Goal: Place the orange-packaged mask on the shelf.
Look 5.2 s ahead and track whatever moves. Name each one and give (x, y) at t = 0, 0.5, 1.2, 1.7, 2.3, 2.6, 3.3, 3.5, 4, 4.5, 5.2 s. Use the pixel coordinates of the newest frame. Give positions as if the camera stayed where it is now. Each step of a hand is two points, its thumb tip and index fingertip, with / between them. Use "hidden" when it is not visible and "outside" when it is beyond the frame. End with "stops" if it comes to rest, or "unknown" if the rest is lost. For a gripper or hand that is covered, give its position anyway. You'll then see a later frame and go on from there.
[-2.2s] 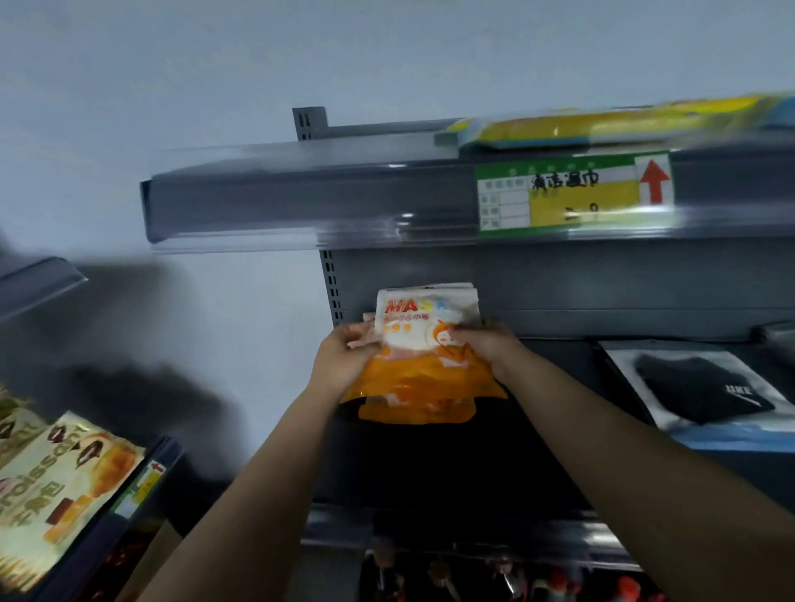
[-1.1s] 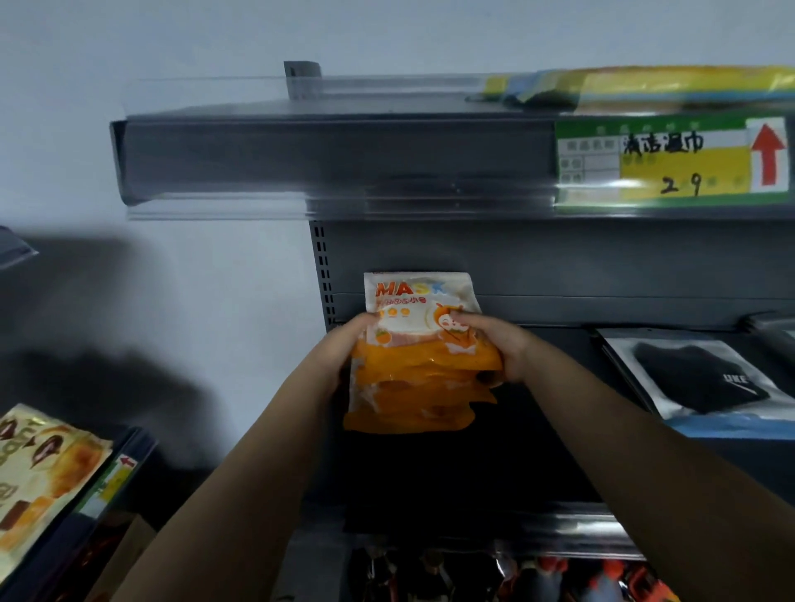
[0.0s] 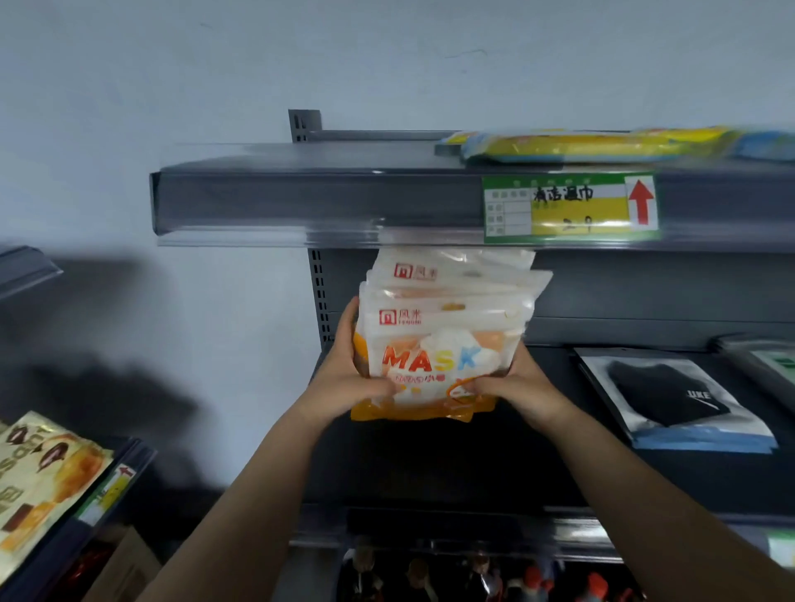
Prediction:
stack of orange and white mask packs: (441, 341) (442, 392) (440, 398) (436, 396) (449, 393) (475, 369) (465, 354) (463, 353) (469, 356) stops
left hand: (401, 391)/(373, 304) (423, 416)/(388, 332) (412, 399)/(406, 355) (422, 391)/(368, 318) (437, 373)/(406, 335) (447, 327)/(449, 313) (438, 309)/(452, 327) (435, 328)/(430, 326) (436, 302)/(446, 320) (450, 318)/(452, 324) (441, 343)/(411, 321)
right hand: (461, 397)/(469, 330) (470, 433)/(475, 349) (474, 411)/(464, 333) (463, 407)/(509, 304) (456, 392)/(491, 313) (482, 329)/(514, 288) (449, 394)/(441, 320) (441, 383)/(440, 311) (452, 369)/(448, 311) (476, 374)/(471, 316) (494, 369)/(515, 311)

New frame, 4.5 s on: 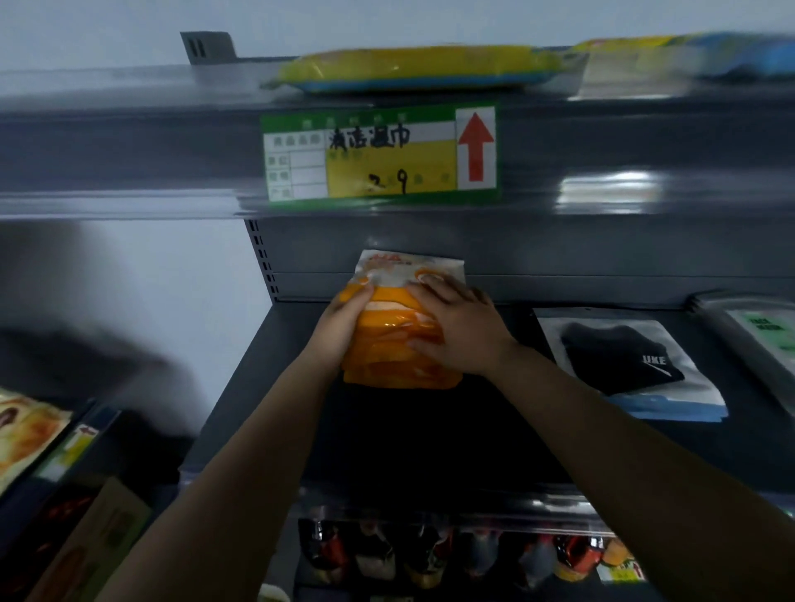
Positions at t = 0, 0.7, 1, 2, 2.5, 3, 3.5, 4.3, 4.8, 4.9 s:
left hand: (375, 282)/(379, 288) (363, 310)/(340, 285) (371, 309)/(348, 279) (364, 302)/(352, 276) (362, 311)/(347, 283) (363, 311)/(351, 282) (370, 314)/(355, 281) (357, 307)/(355, 294) (357, 281)/(359, 271) (356, 274)/(361, 267)
right hand: (405, 341)/(406, 278) (416, 338)/(448, 273) (413, 408)/(393, 359) (386, 406)/(369, 366) (441, 393)/(436, 378) (409, 379)/(438, 345) (430, 375)/(449, 335) (401, 398)/(382, 374) (408, 316)/(412, 275) (409, 317)/(406, 278)

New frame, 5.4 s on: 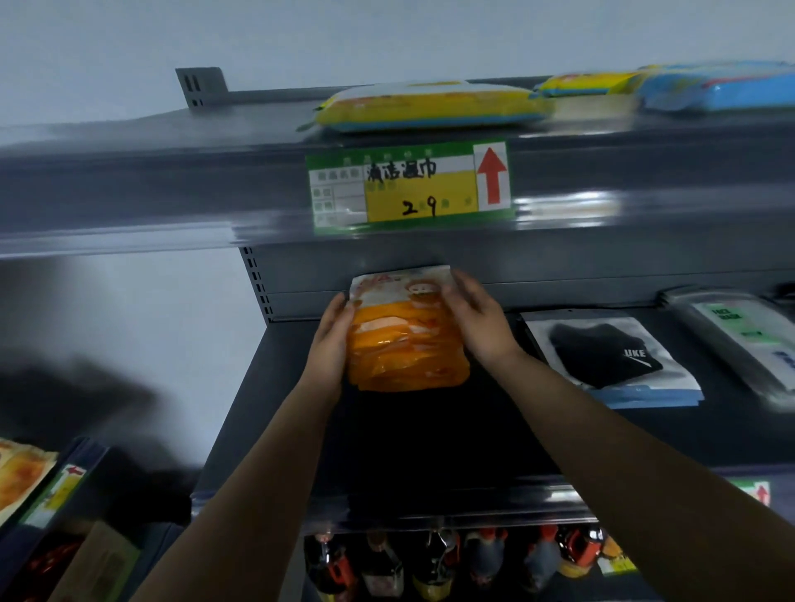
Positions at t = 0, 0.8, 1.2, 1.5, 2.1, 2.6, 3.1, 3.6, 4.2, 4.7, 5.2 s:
stack of orange and white mask packs: (405, 330) (410, 332) (418, 333) (416, 332) (411, 331) (425, 331) stops
left hand: (350, 302)/(344, 296) (353, 286)/(374, 298) (371, 301)/(374, 294) (362, 312)/(354, 295) (357, 319)/(360, 303) (380, 315)/(381, 296) (367, 323)/(360, 311) (370, 351)/(359, 334) (391, 367)/(385, 347) (403, 397)/(395, 365) (398, 399)/(397, 364)
right hand: (443, 283)/(450, 267) (458, 273)/(432, 293) (453, 268)/(427, 289) (451, 294)/(441, 278) (451, 317)/(443, 292) (473, 326)/(463, 307) (464, 303)/(468, 286) (459, 345)/(476, 322) (439, 380)/(470, 345) (439, 395)/(439, 382) (460, 385)/(461, 395)

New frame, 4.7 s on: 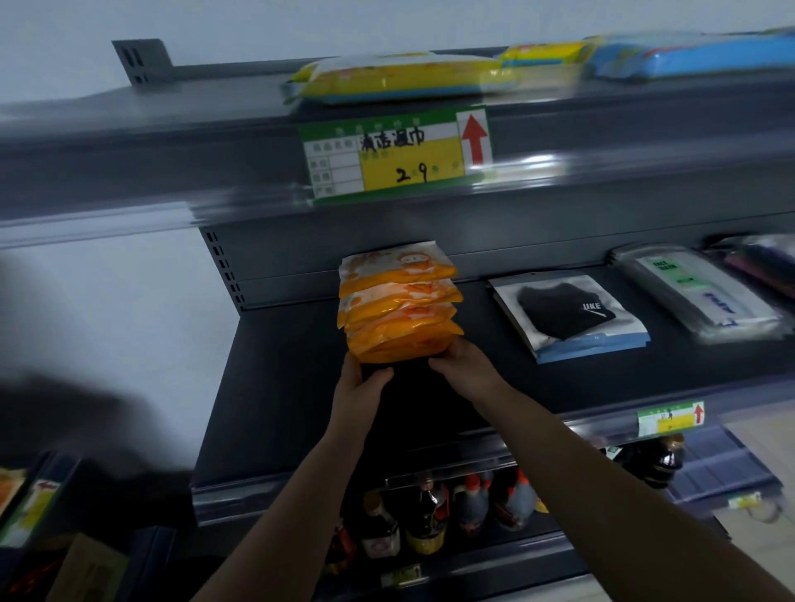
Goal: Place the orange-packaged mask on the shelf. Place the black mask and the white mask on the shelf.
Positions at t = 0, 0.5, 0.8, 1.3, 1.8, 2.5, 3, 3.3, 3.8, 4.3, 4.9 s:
stack of orange and white mask packs: (397, 304) (399, 303) (378, 300) stops
black mask packs: (568, 315) (568, 315) (568, 315) (576, 314) (549, 301) (546, 306) (546, 306) (546, 306) (546, 306) (546, 306) (586, 301)
white mask packs with green label: (693, 292) (693, 292) (693, 292) (693, 292) (693, 292) (664, 297) (679, 291) stops
pink and purple mask packs: (760, 263) (760, 263) (760, 263) (760, 263) (760, 263) (760, 263) (760, 263) outside outside outside outside
left hand: (390, 366)/(378, 338) (384, 370)/(380, 337) (400, 378)/(383, 347) (565, 369)/(534, 333) (536, 356)/(519, 329) (732, 336)/(689, 287) (794, 326)/(725, 273) outside outside/(791, 275) outside (634, 331)/(601, 300)
right hand: (423, 361)/(421, 350) (440, 351)/(442, 360) (495, 348)/(498, 325) (598, 356)/(581, 309) (580, 333)/(557, 301) (735, 348)/(698, 288) outside/(749, 271) outside outside outside (681, 337)/(651, 292)

